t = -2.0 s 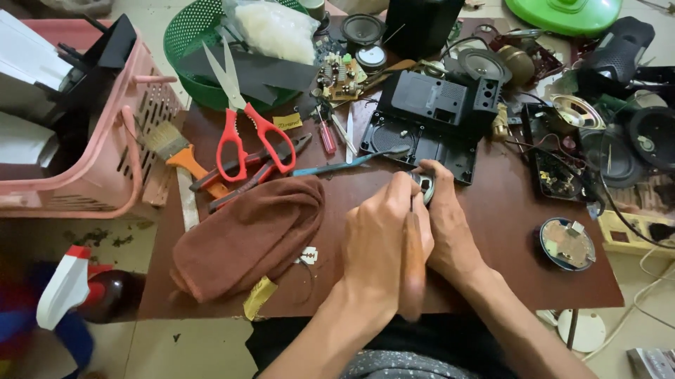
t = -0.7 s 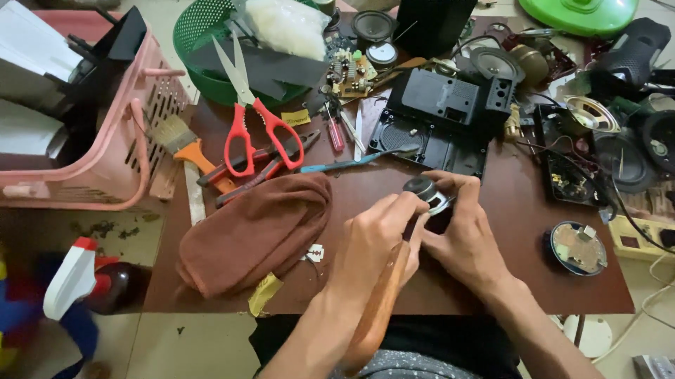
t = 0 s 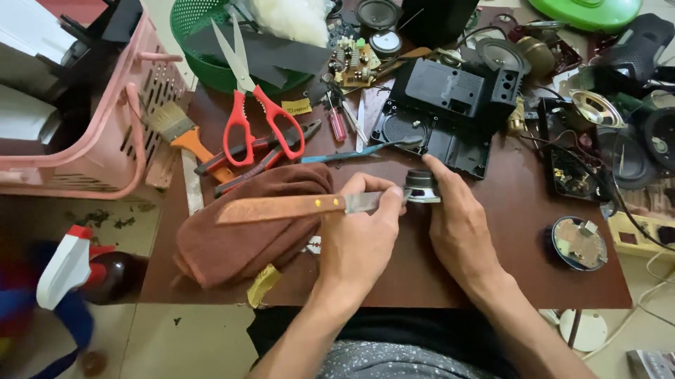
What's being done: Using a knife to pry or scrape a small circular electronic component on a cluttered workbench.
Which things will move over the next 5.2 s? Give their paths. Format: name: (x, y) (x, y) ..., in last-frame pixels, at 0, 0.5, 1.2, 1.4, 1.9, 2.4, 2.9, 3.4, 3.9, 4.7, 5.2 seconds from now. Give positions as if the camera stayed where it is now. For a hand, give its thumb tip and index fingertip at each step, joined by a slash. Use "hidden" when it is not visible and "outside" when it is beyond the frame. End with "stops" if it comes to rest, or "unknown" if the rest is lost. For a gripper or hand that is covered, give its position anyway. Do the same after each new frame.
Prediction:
wooden-handled knife: (316, 205) (306, 197) (306, 182) (302, 182) (320, 172) (315, 177) (317, 177) (322, 182) (329, 196) (294, 190) (303, 181)
small round speaker: (422, 187) (418, 199) (409, 193) (408, 194) (407, 197) (404, 197) (404, 196) (404, 196) (403, 197) (403, 193) (403, 189)
left hand: (392, 194)/(397, 194) (387, 195)/(395, 191) (387, 183)/(381, 186) (386, 181)/(380, 183) (389, 186)/(383, 188) (388, 188)/(379, 192) (387, 187)/(378, 188) (387, 190)/(378, 192) (388, 193)/(380, 198) (377, 185)/(366, 192) (383, 173)/(372, 180)
right hand: (443, 194)/(424, 153) (422, 209)/(420, 166) (429, 203)/(412, 166) (430, 208)/(411, 167) (431, 203)/(408, 170) (427, 201)/(407, 172) (428, 201)/(407, 171) (426, 201)/(406, 170) (427, 199)/(406, 171) (408, 220)/(400, 160) (394, 212)/(409, 160)

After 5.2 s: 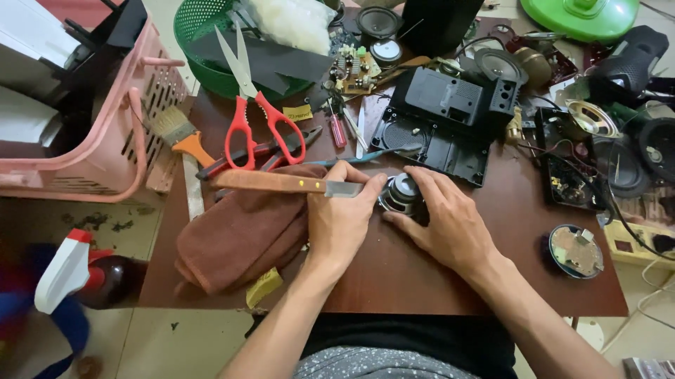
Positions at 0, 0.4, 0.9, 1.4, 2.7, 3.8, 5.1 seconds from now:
wooden-handled knife: (303, 185) (303, 190) (300, 188) (302, 194) (300, 197) (284, 202) (332, 220)
small round speaker: (401, 195) (400, 192) (402, 191) (402, 189) (395, 194) (412, 189) (420, 180)
left hand: (382, 179)/(370, 185) (382, 182)/(369, 191) (383, 183)/(372, 193) (383, 184)/(372, 194) (378, 184)/(368, 195) (379, 164)/(368, 176) (406, 196)/(400, 192)
right hand: (392, 217)/(407, 166) (392, 213)/(405, 161) (392, 212)/(406, 160) (391, 210)/(407, 158) (395, 198)/(394, 163) (425, 184)/(400, 163) (421, 209)/(424, 155)

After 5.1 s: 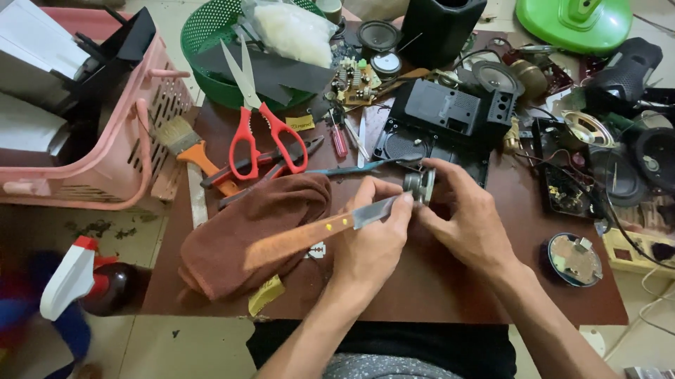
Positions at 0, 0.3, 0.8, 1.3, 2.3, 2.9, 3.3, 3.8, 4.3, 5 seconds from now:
wooden-handled knife: (334, 225) (381, 268) (406, 251) (382, 238) (416, 258) (438, 258) (417, 252) (421, 243) (423, 263) (435, 270)
small round speaker: (420, 186) (432, 189) (433, 189) (433, 191) (430, 192) (433, 190) (432, 193) (432, 190) (430, 188) (427, 187)
left hand: (407, 201)/(401, 198) (420, 207)/(416, 200) (427, 201)/(424, 198) (423, 203)/(419, 199) (428, 201)/(425, 205) (428, 204)/(428, 206) (425, 194)/(421, 202) (426, 201)/(422, 202) (428, 219)/(432, 200) (417, 217)/(423, 205)
right hand: (421, 215)/(424, 162) (419, 207)/(437, 171) (428, 204)/(434, 178) (421, 206)/(439, 178) (424, 207)/(435, 180) (428, 204)/(432, 179) (417, 208)/(431, 182) (424, 201)/(433, 179) (420, 209)/(432, 180) (418, 211)/(431, 180)

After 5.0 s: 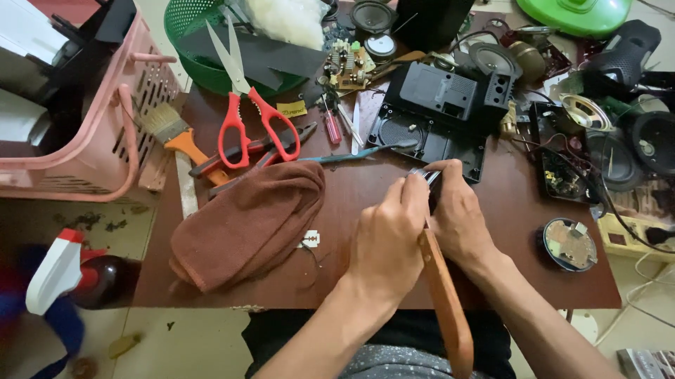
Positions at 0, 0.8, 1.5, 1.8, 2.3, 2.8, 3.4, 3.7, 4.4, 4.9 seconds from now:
wooden-handled knife: (435, 263) (404, 235) (393, 263) (425, 252) (414, 269) (438, 274) (399, 283) (421, 273) (425, 247) (417, 228)
left hand: (416, 210)/(422, 198) (420, 189)/(414, 192) (424, 195)/(418, 201) (418, 194)/(423, 196) (427, 197)/(422, 202) (408, 211)/(421, 203) (420, 204)/(417, 210) (418, 202)/(417, 205) (429, 186)/(424, 193) (422, 185)/(415, 187)
right hand: (417, 203)/(429, 172) (415, 201)/(429, 169) (417, 201)/(431, 167) (419, 199)/(430, 168) (412, 208)/(428, 168) (411, 207)/(428, 168) (411, 209)/(428, 168) (412, 208)/(428, 168) (420, 199)/(425, 168) (423, 188)/(424, 167)

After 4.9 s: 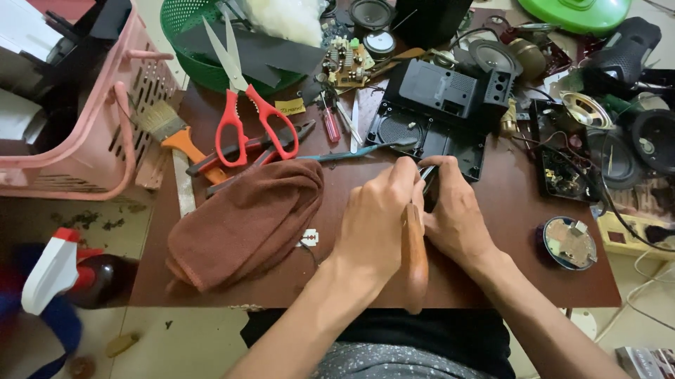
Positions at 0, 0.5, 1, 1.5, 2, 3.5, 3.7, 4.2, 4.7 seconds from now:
wooden-handled knife: (415, 226) (401, 255) (381, 236) (359, 254) (307, 192) stops
left hand: (419, 183)/(412, 186) (420, 188)/(416, 191) (414, 186)/(408, 190) (408, 189)/(404, 194) (374, 161)/(363, 174) (353, 129)/(346, 134) (363, 129)/(343, 125) (362, 132)/(348, 123) (364, 131)/(354, 135)
right hand: (421, 187)/(422, 165) (407, 203)/(423, 165) (406, 200)/(424, 164) (403, 207)/(423, 166) (400, 198)/(429, 162) stops

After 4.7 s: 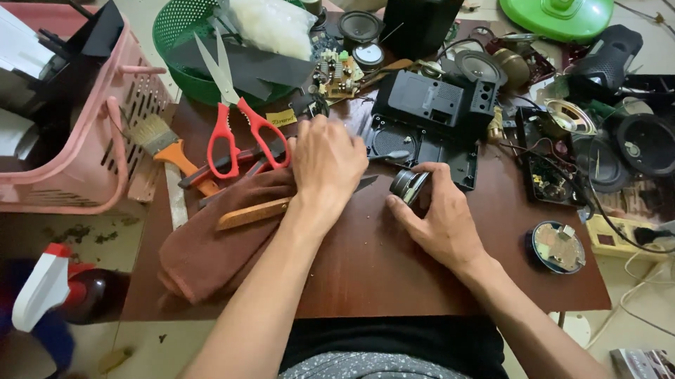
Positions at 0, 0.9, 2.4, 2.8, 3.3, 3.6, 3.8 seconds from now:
metal tweezers: hidden hidden (385, 222) (396, 217) (384, 215) (378, 207) (373, 202)
left hand: (352, 141)/(342, 144) (388, 202)/(390, 194) (406, 196)/(402, 205) (406, 190)/(404, 196) (407, 193)/(399, 197) (396, 202)/(392, 195) (394, 199)/(391, 193)

